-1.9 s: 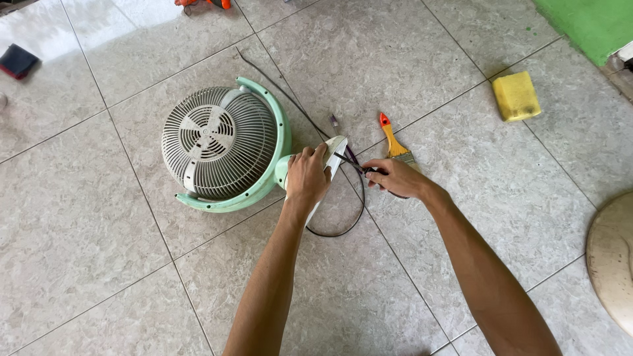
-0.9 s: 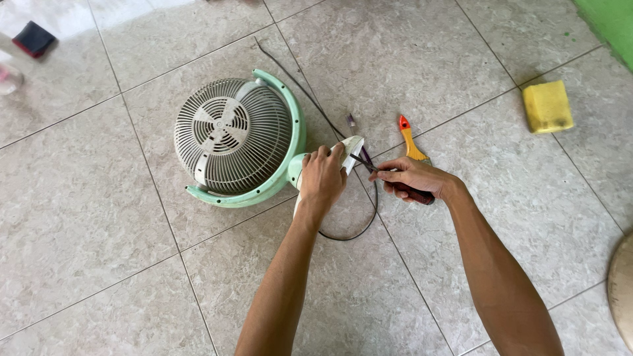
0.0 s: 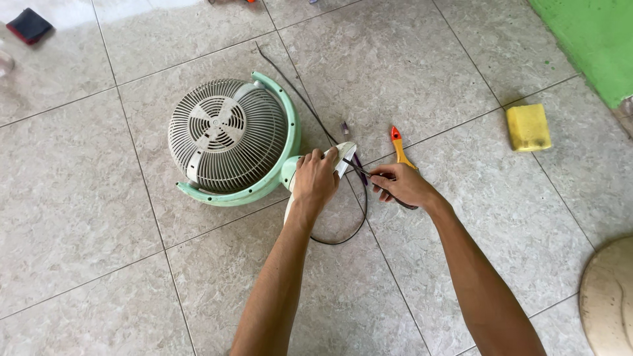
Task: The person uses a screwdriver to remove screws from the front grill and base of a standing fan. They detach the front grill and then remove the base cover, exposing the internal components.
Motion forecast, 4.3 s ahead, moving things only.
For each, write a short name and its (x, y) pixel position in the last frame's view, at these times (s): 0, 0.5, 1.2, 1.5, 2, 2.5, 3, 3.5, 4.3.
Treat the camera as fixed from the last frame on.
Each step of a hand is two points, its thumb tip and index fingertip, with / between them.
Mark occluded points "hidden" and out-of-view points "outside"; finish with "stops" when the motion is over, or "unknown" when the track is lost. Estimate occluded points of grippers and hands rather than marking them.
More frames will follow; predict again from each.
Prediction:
screwdriver with red and black handle: (381, 184) (385, 174) (383, 174) (383, 174) (388, 173) (384, 175) (385, 175) stops
right hand: (372, 179)/(369, 178) (371, 179)/(377, 177) (371, 174)/(373, 170) (368, 175)/(376, 166) (362, 166)/(368, 164) (356, 164)/(359, 162) (356, 159)/(359, 165) (352, 164)/(357, 155) (354, 158)/(355, 155)

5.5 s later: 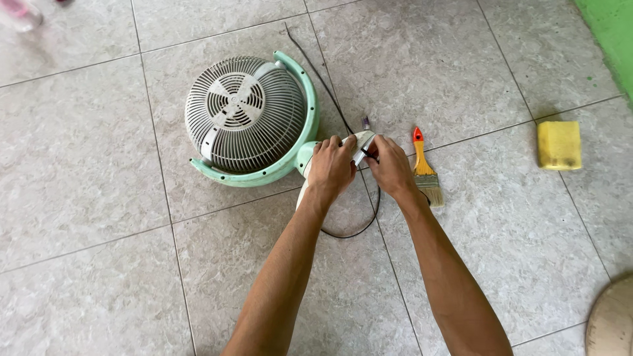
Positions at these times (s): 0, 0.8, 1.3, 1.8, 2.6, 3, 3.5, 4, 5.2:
right hand: (365, 158)/(371, 152) (364, 155)/(365, 155) (364, 157)/(369, 152) (377, 173)/(378, 165) (379, 170)/(375, 176) (381, 168)/(377, 171) (379, 170)/(380, 166) (379, 169)/(379, 164) (373, 159)/(376, 157)

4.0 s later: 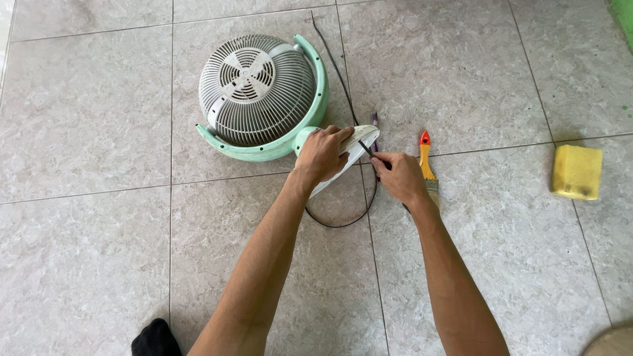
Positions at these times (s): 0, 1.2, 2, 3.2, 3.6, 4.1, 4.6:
mint green and white fan: (277, 113) (276, 112) (275, 111) (272, 112) (270, 111) (261, 112) (259, 110)
screwdriver with red and black handle: (389, 171) (396, 171) (387, 171) (375, 187) (360, 187) (354, 189) (352, 189)
left hand: (344, 154)/(352, 130) (342, 154)/(351, 129) (344, 154)/(352, 129) (333, 155)/(319, 155) (321, 148)/(319, 142) (316, 148)/(308, 149) (316, 146)/(309, 146)
right hand: (372, 161)/(374, 157) (369, 150)/(372, 150) (361, 152)/(369, 147) (370, 190)/(365, 180) (355, 193)/(350, 183) (345, 191)/(350, 177) (353, 182)/(344, 186)

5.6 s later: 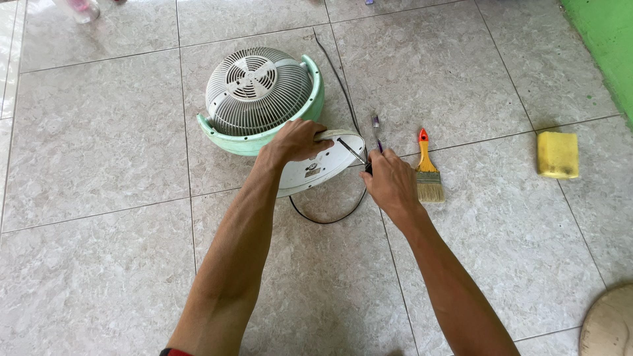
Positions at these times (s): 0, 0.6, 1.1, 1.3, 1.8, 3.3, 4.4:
screwdriver with red and black handle: (372, 171) (376, 168) (376, 165) (381, 166) (378, 175) (375, 173) (362, 187)
left hand: (331, 143)/(321, 146) (335, 143)/(318, 149) (335, 145)/(321, 149) (336, 146)/(322, 149) (337, 154)/(323, 150) (339, 133)/(324, 148) (307, 169)/(296, 150)
right hand: (361, 172)/(374, 164) (363, 162)/(370, 164) (360, 157)/(366, 163) (358, 156)/(366, 153) (353, 161)/(360, 158) (353, 155)/(359, 151) (351, 181)/(354, 179)

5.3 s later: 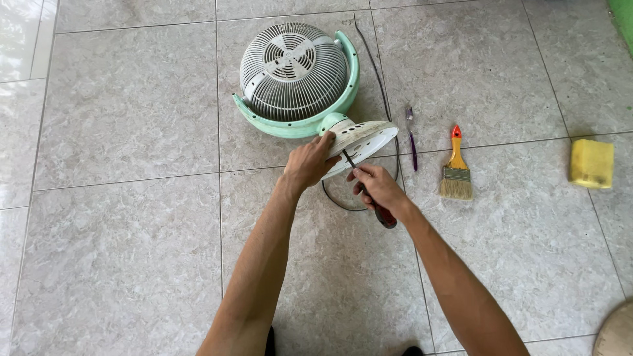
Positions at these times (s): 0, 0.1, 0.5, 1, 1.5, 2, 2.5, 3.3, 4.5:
mint green and white fan: (312, 99) (310, 97) (306, 94) (302, 95) (303, 96) (299, 98) stops
right hand: (356, 170)/(350, 181) (357, 169)/(352, 183) (350, 166)/(355, 176) (350, 167)/(346, 181) (347, 161)/(347, 173) (349, 162)/(352, 168) (351, 158)/(350, 164) (348, 155)/(350, 159) (347, 154)/(355, 152)

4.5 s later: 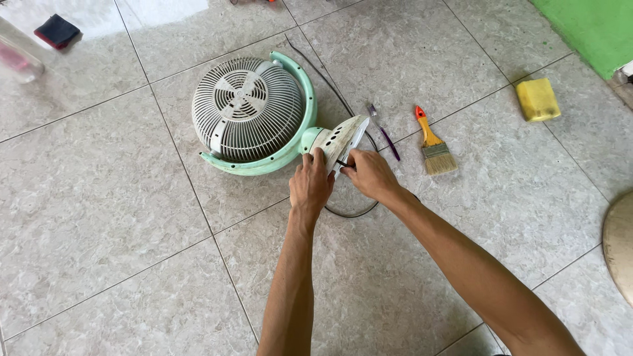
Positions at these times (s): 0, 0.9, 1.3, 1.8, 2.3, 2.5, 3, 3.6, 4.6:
screwdriver with red and black handle: (379, 182) (380, 181) (378, 178) (385, 176) (367, 181) (363, 180) (378, 167) (382, 139) (383, 145)
left hand: (334, 175)/(319, 158) (334, 175)/(319, 157) (336, 175)/(321, 158) (336, 174)/(321, 157) (337, 179)/(320, 156) (334, 184)/(319, 162) (334, 185)/(322, 162) (334, 191)/(327, 160) (346, 168)/(330, 154)
right hand: (343, 168)/(349, 164) (345, 171)/(351, 165) (347, 168)/(346, 167) (348, 167)/(351, 161) (355, 163)/(357, 171) (355, 164)/(356, 170) (365, 162)/(363, 160) (361, 141)/(347, 143) (359, 142)/(350, 139)

